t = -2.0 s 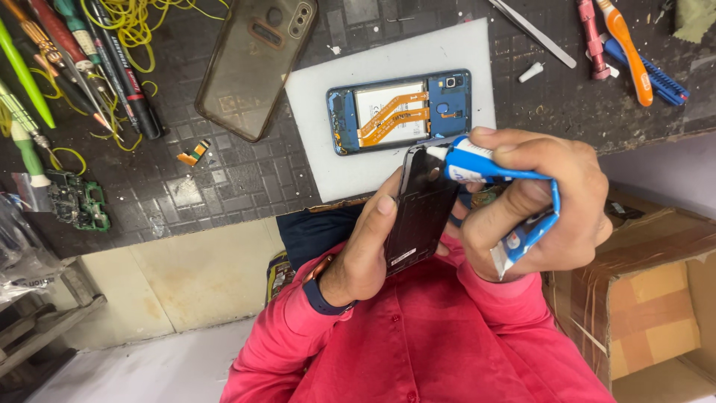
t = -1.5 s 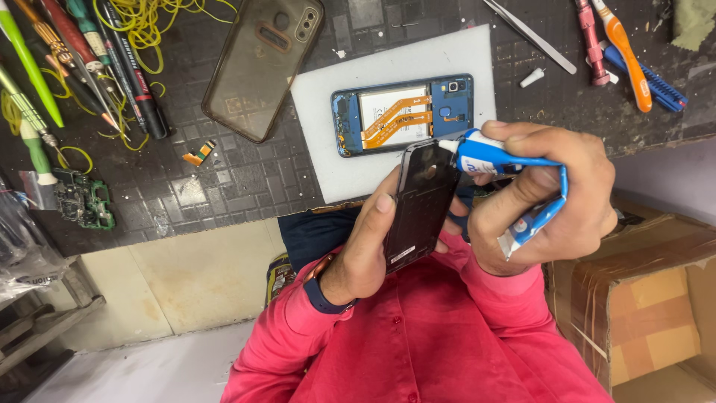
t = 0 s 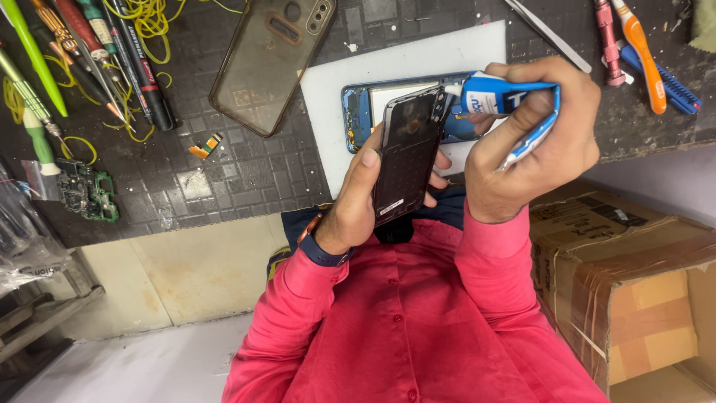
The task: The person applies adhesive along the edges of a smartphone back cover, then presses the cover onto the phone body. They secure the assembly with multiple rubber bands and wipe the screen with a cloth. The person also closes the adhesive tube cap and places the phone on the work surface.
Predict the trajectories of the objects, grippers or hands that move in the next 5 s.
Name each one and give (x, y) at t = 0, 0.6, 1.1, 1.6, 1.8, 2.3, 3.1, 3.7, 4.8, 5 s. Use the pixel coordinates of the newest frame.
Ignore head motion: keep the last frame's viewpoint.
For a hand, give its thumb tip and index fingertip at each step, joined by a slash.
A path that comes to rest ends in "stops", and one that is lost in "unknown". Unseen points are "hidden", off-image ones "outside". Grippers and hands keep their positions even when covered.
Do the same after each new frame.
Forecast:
smartphone back cover, blue outside and black inside: (407, 154) (405, 152) (407, 153) (405, 151) (405, 147) (402, 149) (403, 150) (403, 149) (403, 143) (405, 138)
blue and white T-7000 adhesive tube: (526, 94) (523, 92) (530, 92) (518, 97) (518, 97) (521, 102) (503, 127) (483, 127) (466, 125) (464, 117)
left hand: (364, 151)/(419, 118) (364, 149)/(420, 119) (363, 151)/(419, 120) (363, 149)/(417, 117) (361, 148)/(415, 116) (360, 146)/(415, 117) (359, 149)/(411, 116) (360, 147)/(412, 115) (356, 139)/(415, 114) (355, 133)/(415, 117)
right hand: (543, 75)/(523, 64) (542, 77)/(525, 65) (549, 78)/(528, 70) (537, 74)/(519, 70) (534, 78)/(517, 74) (540, 86)/(522, 78) (515, 113)/(501, 107) (451, 109)/(461, 76) (447, 90)/(459, 88) (452, 87)/(464, 85)

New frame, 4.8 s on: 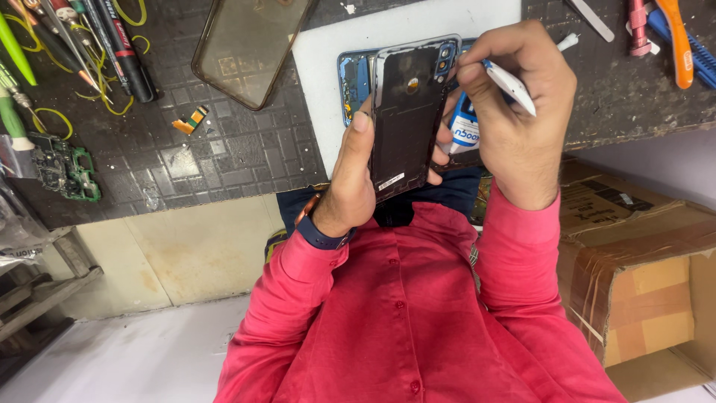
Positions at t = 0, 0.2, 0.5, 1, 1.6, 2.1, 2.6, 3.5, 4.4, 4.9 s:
smartphone back cover, blue outside and black inside: (407, 119) (410, 113) (407, 142) (408, 139) (411, 139) (410, 126) stops
blue and white T-7000 adhesive tube: (479, 98) (476, 90) (630, 20) (578, 126) (635, 107) (663, 125) (558, 136) (563, 158) (522, 114) (529, 92)
left hand: (355, 113)/(421, 86) (355, 106)/(421, 90) (360, 126)/(425, 116) (358, 122)/(435, 121) (358, 120)/(438, 123) (358, 97)/(443, 112) (362, 99)/(433, 96) (361, 102)/(433, 101) (367, 104)/(431, 86) (367, 104)/(428, 84)
right hand: (458, 57)/(473, 56) (464, 54)/(478, 53) outside (541, 109)/(551, 106) (639, 108)/(625, 75) (669, 131)/(666, 106) (554, 130)/(547, 114) (562, 132)/(554, 136) (534, 92)/(520, 91) (542, 82)/(528, 76)

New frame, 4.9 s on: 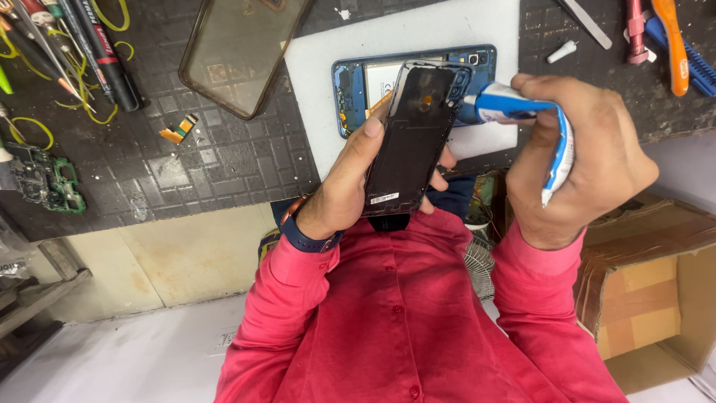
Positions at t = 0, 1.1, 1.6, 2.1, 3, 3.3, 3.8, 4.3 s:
smartphone back cover, blue outside and black inside: (414, 137) (387, 113) (365, 103) (348, 112) (214, 146) (312, 126) (381, 114) (387, 113)
blue and white T-7000 adhesive tube: (537, 109) (578, 230) (518, 226) (489, 212) (533, 193) (641, 157) (652, 198) (553, 212)
left hand: (368, 118)/(430, 92) (328, 95)/(422, 100) (289, 111)/(412, 91) (277, 153)/(393, 100) (153, 207)/(262, 123) (230, 164)/(355, 107) (312, 129)/(422, 100) (319, 135)/(419, 99)
right hand: (551, 100)/(536, 92) (588, 213)/(588, 200) (485, 210)/(484, 208) (445, 177)/(454, 167) (547, 157)/(537, 172) (700, 144)/(659, 137) (657, 209)/(646, 183) (556, 195)/(548, 178)

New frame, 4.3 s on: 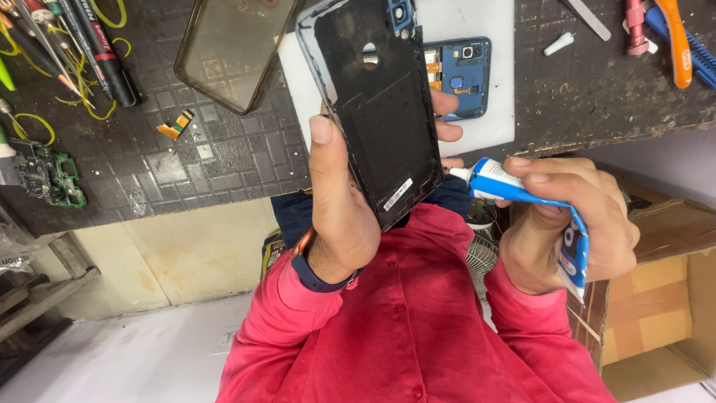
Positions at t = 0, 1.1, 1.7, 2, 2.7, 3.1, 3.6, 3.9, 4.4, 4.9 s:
smartphone back cover, blue outside and black inside: (376, 103) (363, 105) (358, 104) (351, 105) stops
blue and white T-7000 adhesive tube: (546, 201) (527, 204) (530, 203) (531, 207) (531, 205) (530, 204) (529, 194) (565, 236) (477, 237) (479, 241)
left hand: (306, 124)/(410, 90) (291, 128)/(407, 92) (288, 130)/(407, 93) (277, 132)/(399, 96) (270, 131)/(394, 96) (270, 129)/(395, 95) (275, 131)/(397, 100) (271, 133)/(391, 98) (275, 132)/(399, 97) (268, 131)/(395, 95)
right hand: (548, 183)/(541, 167) (530, 185)/(527, 171) (537, 191)/(532, 174) (540, 195)/(534, 177) (544, 191)/(535, 174) (539, 190)/(531, 172) (543, 184)/(535, 166) (580, 241)/(582, 202) (466, 199)/(449, 157) (463, 211)/(446, 164)

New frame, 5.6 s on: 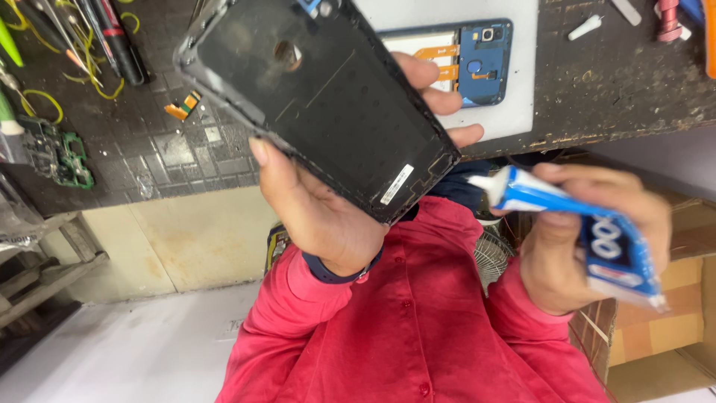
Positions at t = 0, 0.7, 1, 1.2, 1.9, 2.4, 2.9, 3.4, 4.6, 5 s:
smartphone back cover, blue outside and black inside: (320, 98) (313, 103) (319, 106) (320, 106) (325, 111) (329, 107) (345, 105) (328, 88) (434, 63) (431, 65)
blue and white T-7000 adhesive tube: (584, 213) (527, 241) (529, 238) (535, 231) (498, 266) (482, 280) (494, 275) (651, 142) outside outside
left hand: (246, 143)/(377, 83) (237, 156)/(371, 88) (243, 157)/(373, 89) (243, 156)/(371, 91) (250, 160)/(377, 91) (255, 155)/(388, 93) (272, 153)/(407, 94) (281, 148)/(354, 65) (454, 113)/(446, 7) (451, 114)/(443, 7)
right hand: (560, 207)/(588, 191) (534, 223)/(545, 203) (551, 228)/(555, 205) (555, 229)/(558, 205) (526, 236)/(529, 226) (508, 243)/(509, 239) (504, 232)/(502, 230) (652, 133)/(666, 115) (687, 10)/(703, 3) (694, 15)/(715, 5)

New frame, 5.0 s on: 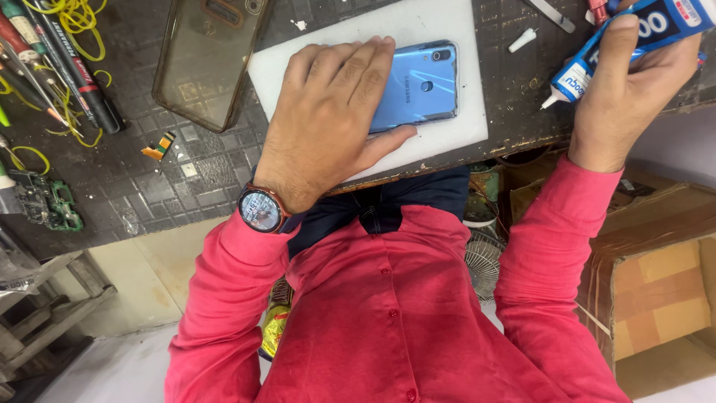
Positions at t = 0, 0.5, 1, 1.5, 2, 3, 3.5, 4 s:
smartphone back cover, blue outside and black inside: (385, 88) (385, 87) (384, 89) (384, 90) (374, 99) stops
blue and white T-7000 adhesive tube: (626, 40) (626, 42) (620, 40) (607, 42) (583, 21) stops
left hand: (409, 131)/(383, 39) (408, 126)/(384, 42) (408, 128)/(387, 52) (405, 137)/(386, 59) (354, 133)/(340, 126) (606, 370)/(653, 255) (596, 308)/(650, 219) (587, 249)/(575, 276)
right hand: (625, 17)/(644, 6) (625, 24)/(650, 8) (613, 20)/(639, 8) (616, 32)/(635, 19) (679, 48)/(667, 47) (590, 319)/(629, 213) (640, 337)/(698, 256) (616, 260)/(575, 189)

